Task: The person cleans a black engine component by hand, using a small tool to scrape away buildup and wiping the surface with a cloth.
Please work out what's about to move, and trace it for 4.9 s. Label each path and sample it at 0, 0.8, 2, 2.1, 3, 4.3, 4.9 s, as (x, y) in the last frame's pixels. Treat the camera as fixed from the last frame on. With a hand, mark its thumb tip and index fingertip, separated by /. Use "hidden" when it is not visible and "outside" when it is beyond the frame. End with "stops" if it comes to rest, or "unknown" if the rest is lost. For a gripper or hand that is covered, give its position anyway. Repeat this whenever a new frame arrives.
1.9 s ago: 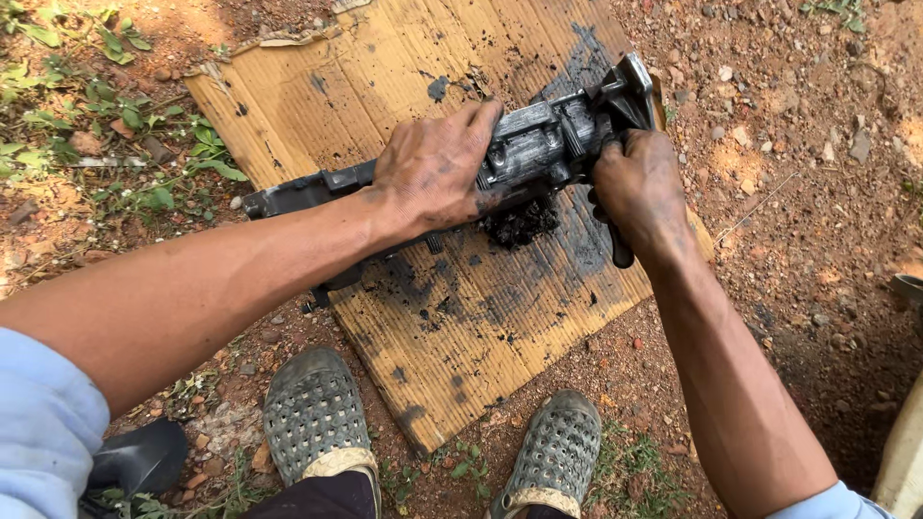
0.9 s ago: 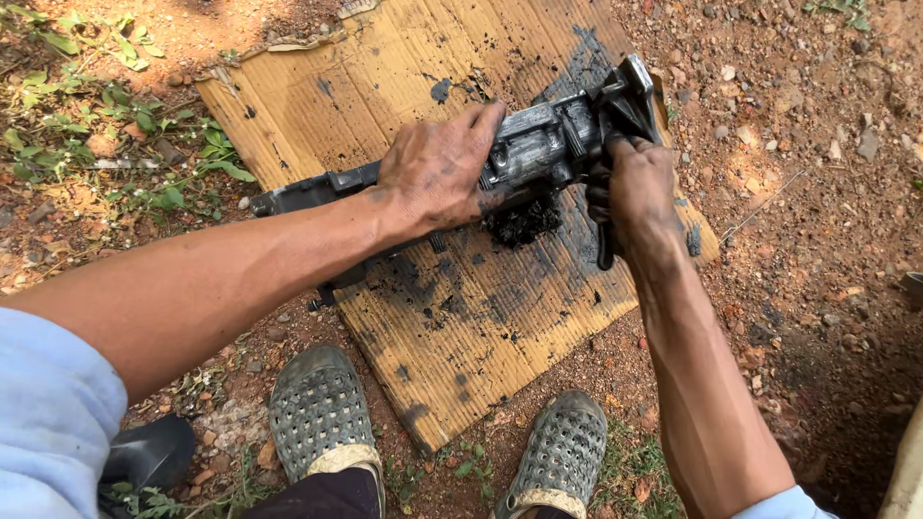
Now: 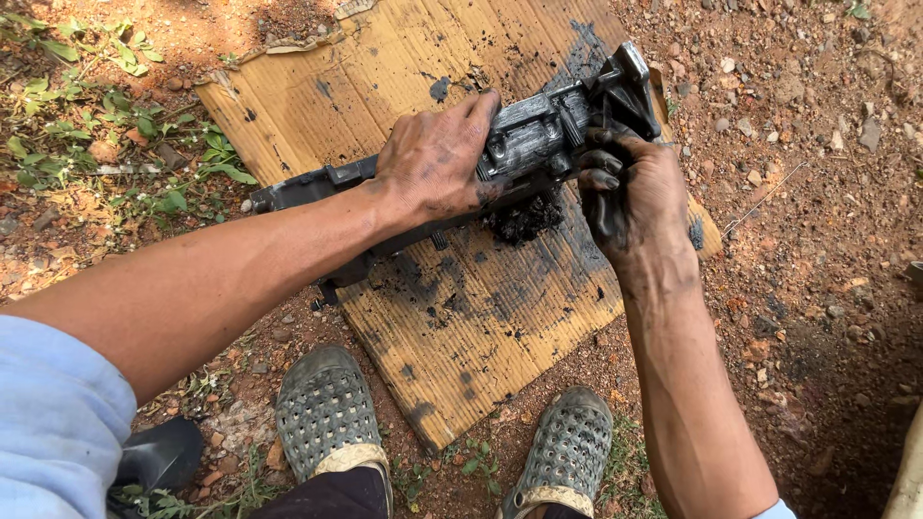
small metal scraper tool: (604, 166) (588, 164) (613, 38) (623, 30) (598, 43) (586, 54) (597, 54)
left hand: (511, 191)/(488, 91) (459, 150)/(480, 88) (455, 114)/(479, 72) (465, 139)/(474, 89) (478, 158)/(476, 61) (488, 176)/(470, 67) (491, 176)/(474, 65)
right hand: (612, 135)/(605, 128) (595, 148)/(576, 136) (647, 46)/(610, 45) (649, 28)/(614, 32) (621, 60)/(620, 50) (608, 51)/(631, 46) (619, 62)/(636, 50)

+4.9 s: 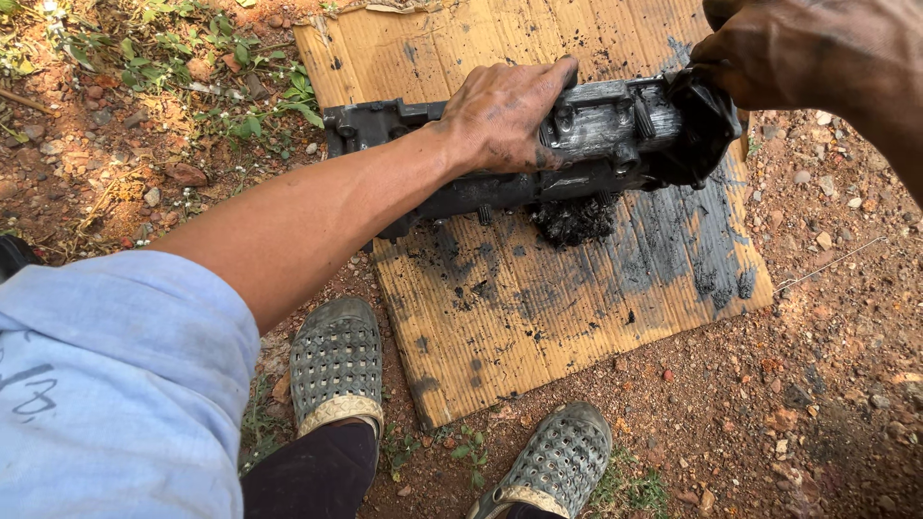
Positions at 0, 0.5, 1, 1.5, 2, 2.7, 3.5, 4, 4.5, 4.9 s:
black greasy engine component: (534, 148) (531, 146) (527, 148) (514, 156) (506, 159) (523, 150) (523, 155) (523, 152) (533, 156) (520, 158)
small metal scraper tool: (695, 69) (713, 53) (738, 60) (713, 185) (683, 165) (674, 140) (663, 154) (664, 146) (684, 157) (686, 139)
left hand: (555, 172)/(566, 56) (553, 168)/(566, 52) (551, 167)/(550, 77) (564, 185)/(554, 76) (548, 137)/(555, 58) (569, 174)/(571, 51) (553, 151)/(568, 60) (568, 172)/(571, 49) (562, 120)/(572, 64) (547, 138)/(570, 55)
right hand: (717, 81)/(739, 73) (714, 78)/(731, 66) (749, 71)/(757, 67) (718, 176)/(708, 139) (695, 205)/(690, 167) (652, 180)/(649, 152) (652, 186)/(663, 149) (659, 190)/(660, 156) (670, 181)/(687, 134) (686, 187)/(691, 134)

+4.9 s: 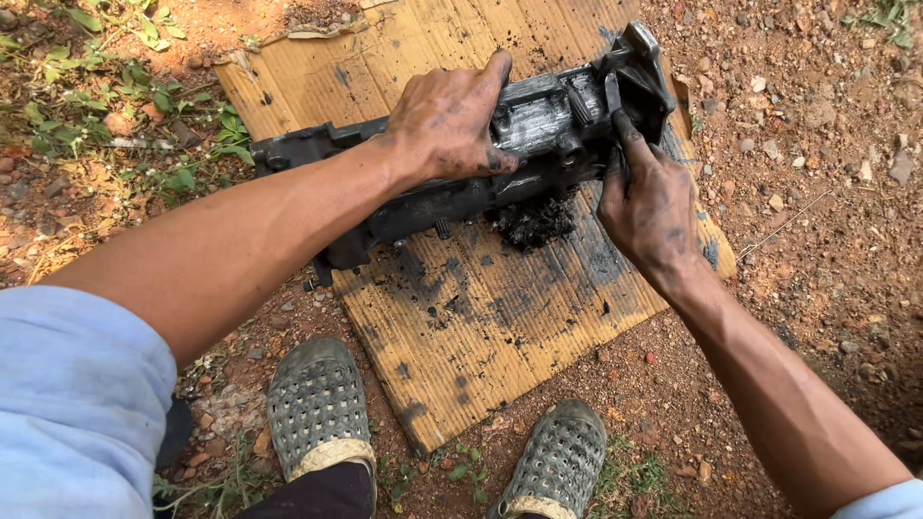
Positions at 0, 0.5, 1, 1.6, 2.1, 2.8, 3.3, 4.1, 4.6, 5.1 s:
small metal scraper tool: (616, 118) (618, 107) (611, 140) (666, 93) (653, 83) (647, 76) (652, 76) (650, 75) (578, 241) (649, 123)
left hand: (488, 135)/(495, 51) (478, 124)/(487, 67) (477, 104)/(489, 59) (481, 110)/(497, 67) (475, 120)/(484, 80) (467, 131)/(489, 74) (474, 104)/(486, 83) (480, 120)/(491, 81) (520, 174)/(497, 86) (480, 115)/(496, 75)
right hand: (624, 164)/(620, 113) (619, 159)/(622, 107) (617, 161)/(615, 126) (695, 131)/(681, 103) (675, 108)/(668, 104) (657, 101)/(656, 118) (658, 102)/(653, 80) (671, 98)/(653, 72) (585, 255)/(579, 241) (665, 159)/(656, 119)

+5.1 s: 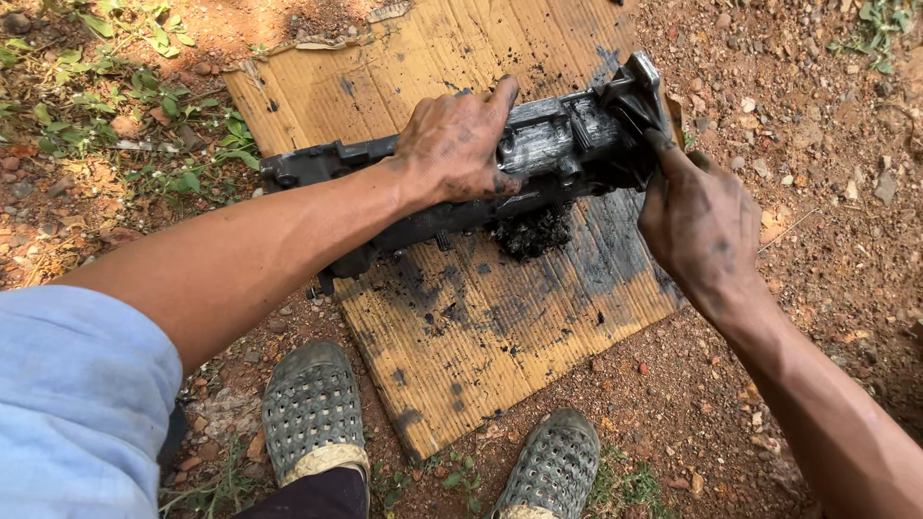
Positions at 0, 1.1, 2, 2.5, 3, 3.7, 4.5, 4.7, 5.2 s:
small metal scraper tool: (650, 138) (638, 163) (618, 153) (624, 135) (599, 131) (591, 140) (535, 171) (567, 157) (539, 161)
left hand: (485, 125)/(502, 87) (492, 140)/(493, 90) (475, 113)/(482, 89) (477, 122)/(498, 83) (500, 156)/(502, 89) (486, 123)/(512, 77) (489, 139)/(506, 97) (494, 142)/(508, 91) (489, 138)/(509, 88)
right hand: (666, 173)/(656, 135) (635, 191)/(630, 160) (593, 190)/(601, 129) (641, 161)/(623, 112) (622, 164)/(602, 120) (611, 165)/(593, 161) (557, 214)/(546, 162) (581, 203)/(576, 143) (563, 190)/(542, 145)

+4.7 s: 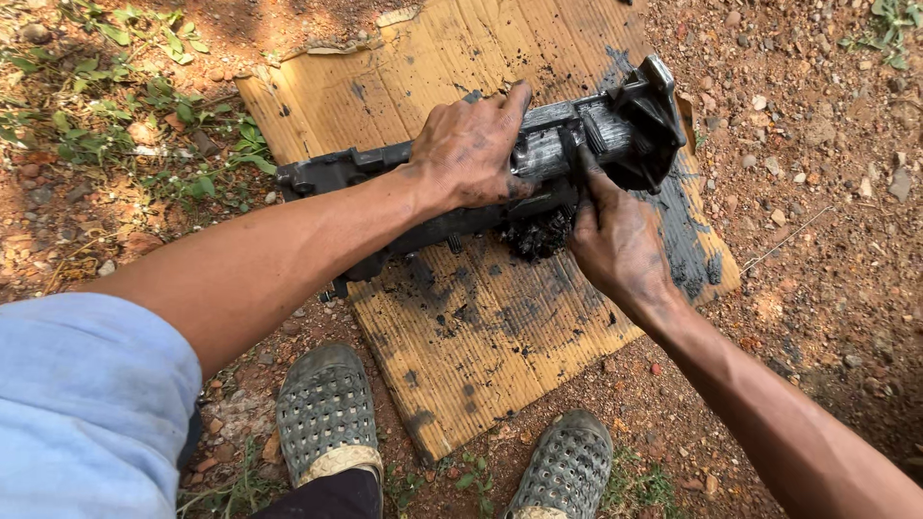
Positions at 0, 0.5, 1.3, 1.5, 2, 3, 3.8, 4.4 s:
small metal scraper tool: (580, 161) (551, 166) (550, 174) (547, 173) (589, 156) (579, 160) (560, 174) (611, 168)
left hand: (506, 146)/(520, 96) (501, 142)/(521, 92) (508, 165)/(526, 88) (507, 173)/(522, 89) (541, 207)/(523, 108) (532, 187)/(518, 102) (511, 172)/(518, 89) (493, 137)/(516, 93)
right hand: (593, 208)/(589, 147) (575, 195)/(554, 150) (564, 207)/(561, 187) (565, 214)/(559, 182) (606, 207)/(607, 138) (595, 203)/(584, 161) (587, 208)/(562, 165) (619, 168)/(606, 123)

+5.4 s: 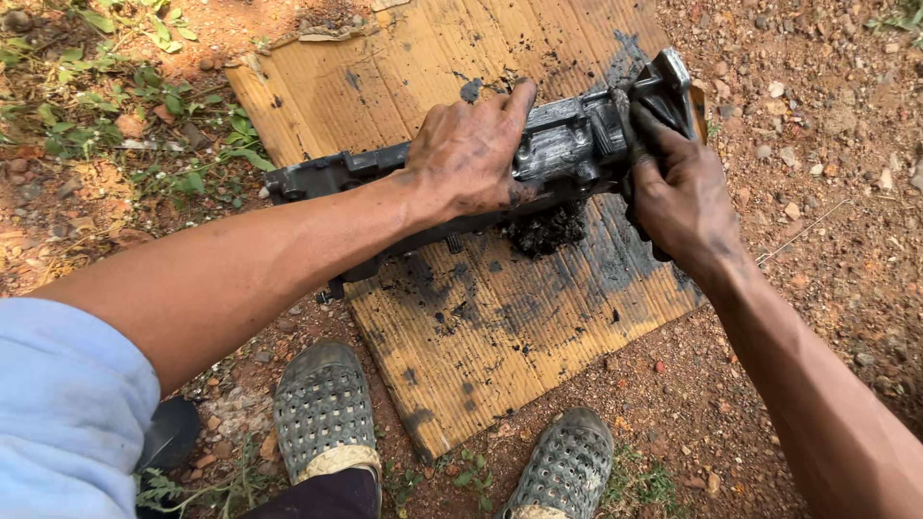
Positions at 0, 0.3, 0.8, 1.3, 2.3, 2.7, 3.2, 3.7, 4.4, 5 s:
black greasy engine component: (480, 170) (478, 165) (482, 167) (470, 168) (506, 155) (498, 171) (500, 150) (481, 147) stops
small metal scraper tool: (636, 156) (583, 148) (539, 150) (517, 153) (500, 135) (456, 144) (432, 163) (388, 163) (423, 145) (376, 156)
left hand: (492, 151)/(515, 96) (496, 146)/(513, 77) (456, 150)/(452, 112) (403, 186)/(379, 147) (386, 146)/(409, 112) (365, 169)/(357, 153) (388, 168)/(333, 158) (375, 163)/(322, 163) stops
right hand: (638, 148)/(635, 102) (600, 167)/(591, 116) (553, 177)/(542, 132) (542, 185)/(527, 133) (515, 174)/(513, 143) (461, 188)/(473, 128) (431, 204)/(434, 184) (389, 202)/(396, 130) (429, 187)/(440, 159) (382, 206)/(388, 125)

